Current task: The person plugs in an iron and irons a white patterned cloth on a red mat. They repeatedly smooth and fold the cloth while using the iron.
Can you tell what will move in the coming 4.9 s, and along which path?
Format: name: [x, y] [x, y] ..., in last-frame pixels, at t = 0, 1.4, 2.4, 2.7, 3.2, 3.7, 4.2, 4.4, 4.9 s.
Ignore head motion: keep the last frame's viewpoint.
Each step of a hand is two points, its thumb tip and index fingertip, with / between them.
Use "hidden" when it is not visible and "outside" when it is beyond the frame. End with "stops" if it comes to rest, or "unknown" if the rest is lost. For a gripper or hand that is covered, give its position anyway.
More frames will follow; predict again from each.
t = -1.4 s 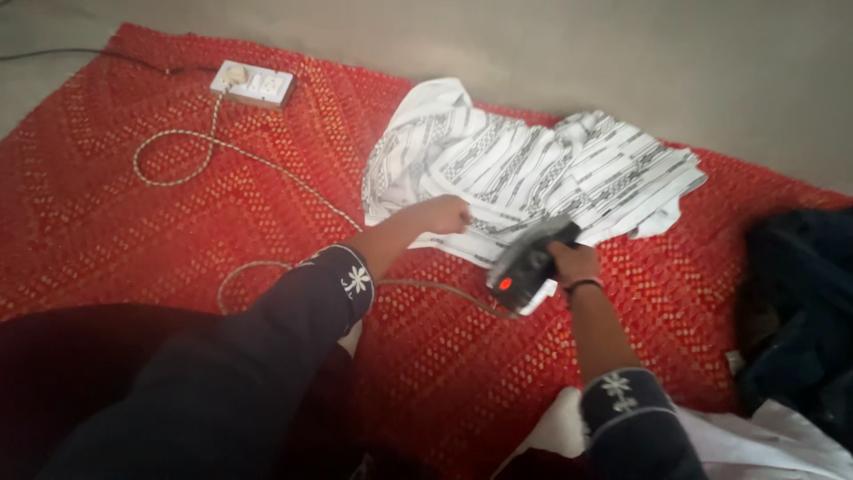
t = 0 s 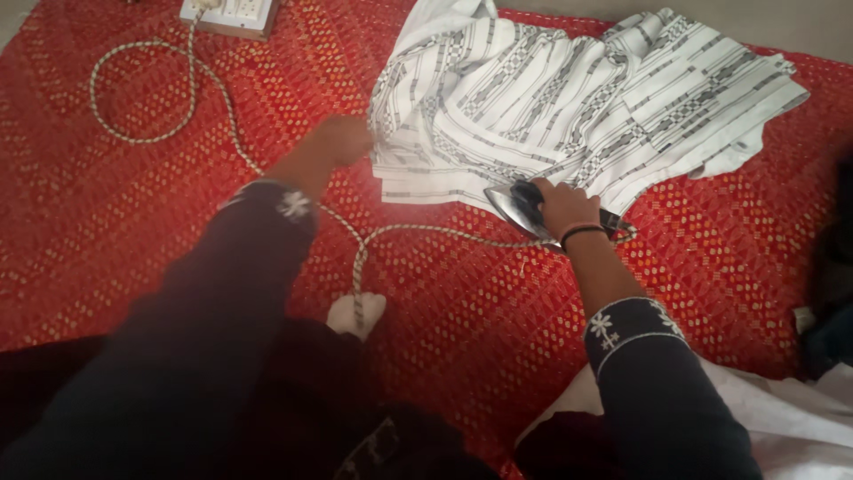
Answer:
black and chrome electric iron: [540, 217] [551, 215] [551, 215] [551, 215] [515, 205] [515, 202] [548, 208] [520, 206] [534, 216]
white patterned shirt: [573, 113] [551, 114] [564, 100] [559, 105] [552, 112] [549, 115] [561, 110] [558, 114] [552, 104]
left hand: [360, 145]/[360, 145] outside [416, 71]/[420, 69] [422, 184]/[443, 155] [404, 189]/[415, 182] [389, 180]/[390, 182] [385, 165]/[384, 166] [387, 167]/[403, 159] [388, 188]/[404, 158]
right hand: [537, 208]/[534, 183] [630, 85]/[621, 62] [547, 159]/[553, 144] [553, 191]/[572, 188] [520, 201]/[522, 191] [517, 193]/[519, 185] [546, 195]/[554, 189] [515, 197]/[521, 189] [534, 208]/[541, 197]

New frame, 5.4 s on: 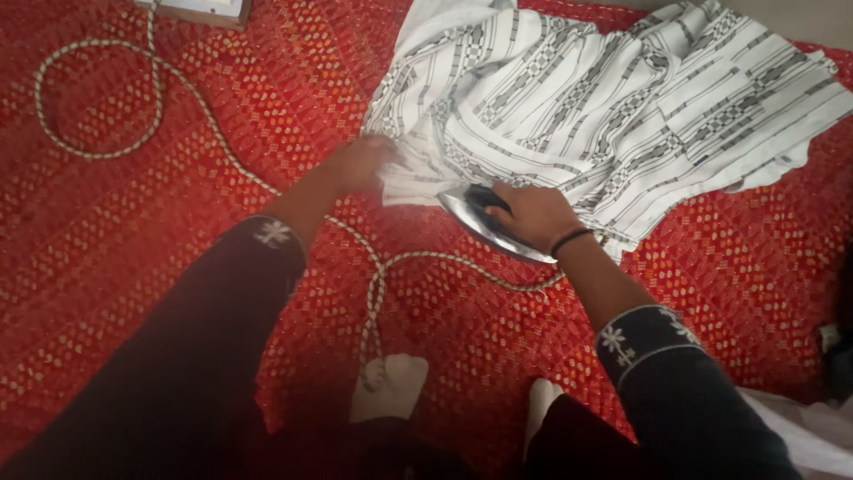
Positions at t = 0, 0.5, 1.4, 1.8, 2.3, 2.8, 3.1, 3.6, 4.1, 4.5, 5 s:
black and chrome electric iron: [496, 221] [581, 270] [557, 237] [428, 218] [435, 222] [470, 226] [450, 214] [452, 227] [421, 222] [491, 239] [420, 216]
white patterned shirt: [580, 120] [577, 121] [568, 126] [548, 129] [541, 139] [546, 137] [524, 140] [525, 141] [548, 143] [558, 135] [562, 130]
left hand: [377, 181]/[401, 161] [413, 211]/[429, 201] [410, 186]/[406, 177] [375, 173]/[362, 171] [369, 170]/[359, 175] [368, 176]/[361, 174] [366, 170]/[358, 177] [365, 169]/[358, 175] [362, 169]/[354, 174] stops
right hand: [491, 213]/[501, 199] [582, 256]/[593, 247] [554, 223]/[561, 207] [433, 206]/[438, 192] [434, 210]/[439, 190] [463, 214]/[475, 200] [435, 198]/[445, 187] [446, 215]/[456, 206] [427, 215]/[430, 201] [490, 231]/[497, 220] [418, 205]/[426, 202]

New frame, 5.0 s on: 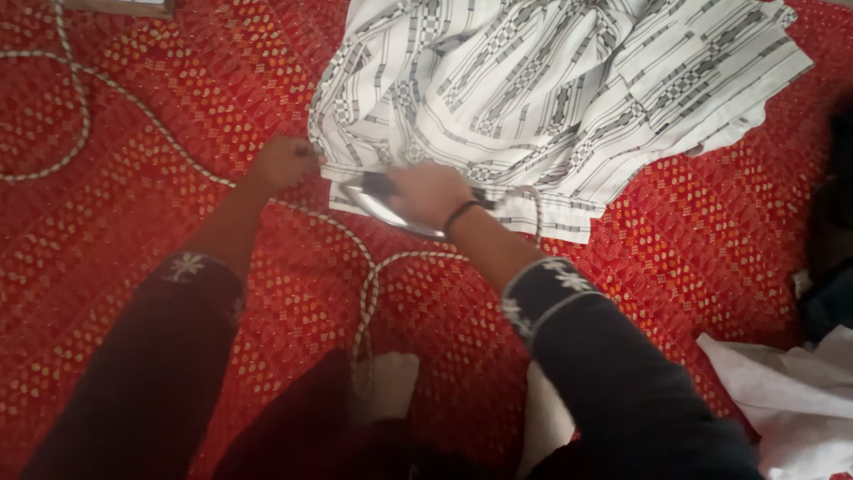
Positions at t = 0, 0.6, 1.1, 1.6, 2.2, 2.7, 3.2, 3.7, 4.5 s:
black and chrome electric iron: [393, 205] [457, 215] [427, 212] [528, 224] [434, 208] [585, 240] [467, 216] [391, 206] [401, 217]
white patterned shirt: [533, 100] [534, 101] [539, 104] [535, 100] [535, 106] [551, 101] [525, 102] [518, 105] [510, 105]
braided iron power cord: [187, 160] [187, 160] [187, 160] [187, 160] [187, 160] [187, 160] [187, 160] [212, 244] [204, 197]
left hand: [322, 162]/[316, 166] [322, 161]/[319, 163] [322, 159]/[317, 164] [321, 160]/[315, 160] [318, 160]/[311, 163] [329, 156]/[328, 142] [336, 180]/[335, 169] [269, 248]/[266, 240] [333, 153]/[320, 155]
right hand: [390, 195]/[398, 190] [452, 208]/[456, 199] [425, 205]/[428, 192] [523, 217]/[529, 203] [429, 199]/[430, 187] [584, 229]/[589, 211] [465, 208]/[473, 199] [385, 196]/[391, 185] [393, 209]/[400, 194]

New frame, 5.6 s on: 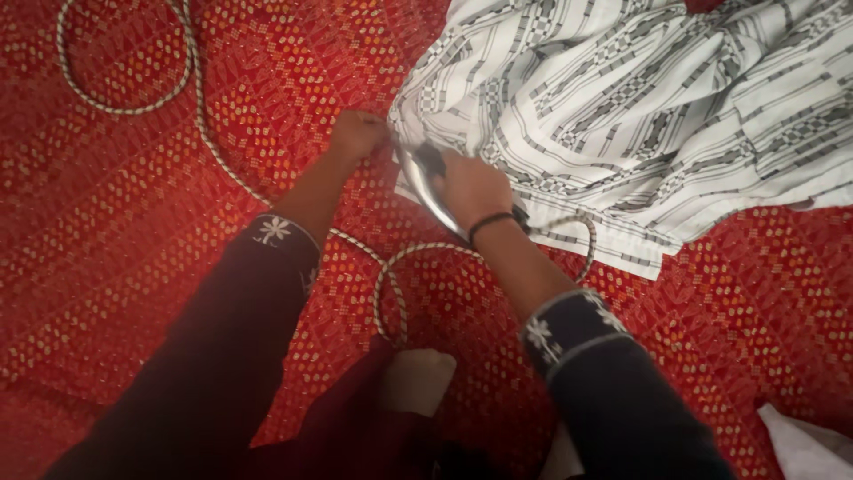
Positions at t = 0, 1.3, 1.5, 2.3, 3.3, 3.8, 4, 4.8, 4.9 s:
black and chrome electric iron: [440, 191] [554, 221] [567, 231] [502, 209] [499, 210] [606, 256] [683, 298] [766, 353] [766, 353]
white patterned shirt: [606, 120] [639, 133] [639, 133] [639, 133] [639, 133] [669, 123] [659, 130] outside [825, 16]
left hand: [385, 124]/[388, 128] [455, 204]/[457, 156] [453, 204]/[454, 156] [395, 173]/[405, 147] [392, 171]/[402, 149] [400, 198]/[428, 181] [412, 184]/[417, 179] unknown
right hand: [437, 174]/[448, 165] [548, 212]/[557, 202] [560, 217]/[566, 205] [470, 189]/[475, 186] [490, 197]/[497, 192] [595, 236]/[600, 223] [677, 275]/[685, 260] outside outside

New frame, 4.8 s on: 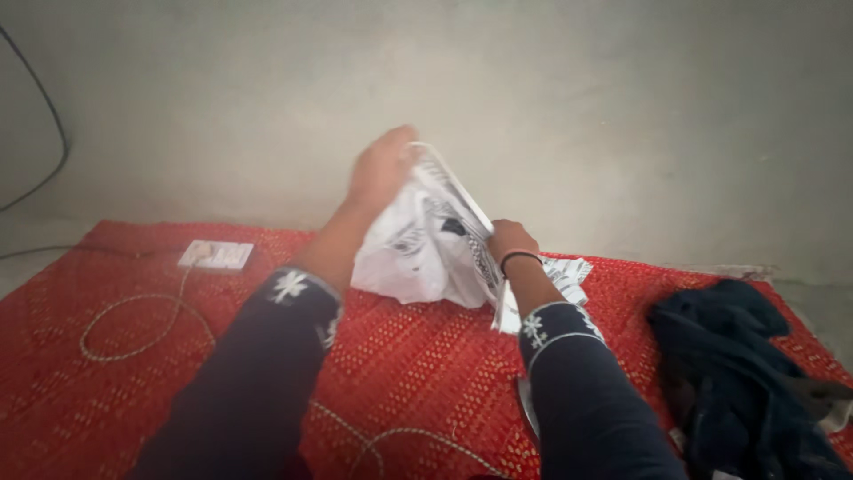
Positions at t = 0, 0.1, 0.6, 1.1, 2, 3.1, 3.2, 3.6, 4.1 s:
white patterned shirt: [433, 247] [439, 251] [438, 258] [409, 203] [401, 217] [406, 302] [407, 299] [400, 297] [399, 305]
left hand: [421, 152]/[415, 140] [400, 157]/[392, 146] [340, 208]/[338, 200] [310, 136]/[302, 113] [316, 184]/[316, 166] [333, 390]/[330, 392] [333, 385]/[329, 396] [361, 359]/[356, 352] [368, 364]/[364, 359]
right hand: [488, 232]/[490, 226] [503, 227]/[505, 223] [482, 220]/[480, 220] [481, 148]/[476, 128] [501, 186]/[496, 176] [528, 369]/[520, 369] [520, 356]/[515, 354] [543, 360]/[554, 357] [567, 416]/[574, 410]

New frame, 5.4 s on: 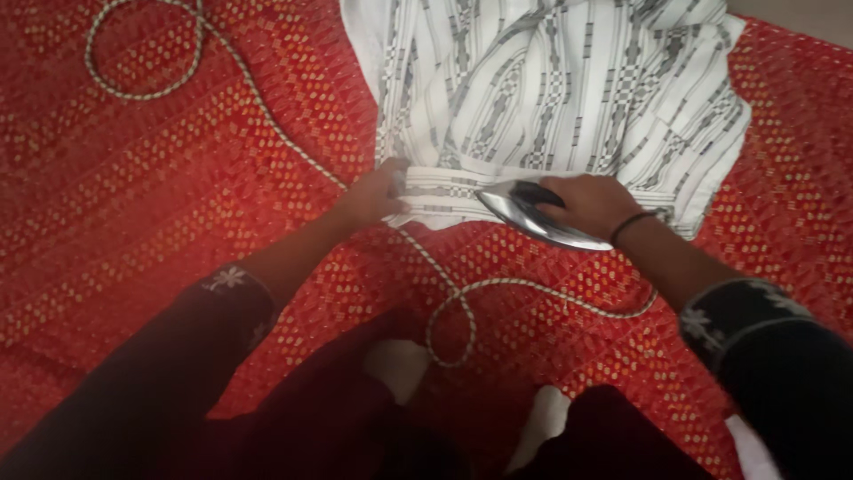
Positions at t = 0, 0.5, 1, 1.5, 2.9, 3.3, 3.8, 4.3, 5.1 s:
black and chrome electric iron: [544, 215] [465, 218] [442, 228] [425, 223] [465, 232] [515, 219] [587, 221] [563, 208] [649, 248]
white patterned shirt: [553, 107] [554, 122] [550, 129] [551, 128] [548, 118] [547, 114] [549, 123] [556, 116] [556, 116]
left hand: [405, 209]/[405, 171] [395, 210]/[385, 205] [392, 225]/[376, 218] [384, 223]/[370, 211] [384, 227]/[375, 215] [408, 171]/[398, 169] [425, 181]/[423, 175] [471, 231]/[471, 175] [465, 229]/[466, 175]
right hand: [543, 210]/[547, 195] [465, 204]/[473, 196] [450, 205]/[454, 194] [427, 194]/[437, 189] [472, 209]/[478, 198] [518, 208]/[523, 193] [581, 211]/[584, 197] [558, 201]/[566, 190] [641, 218]/[667, 219]

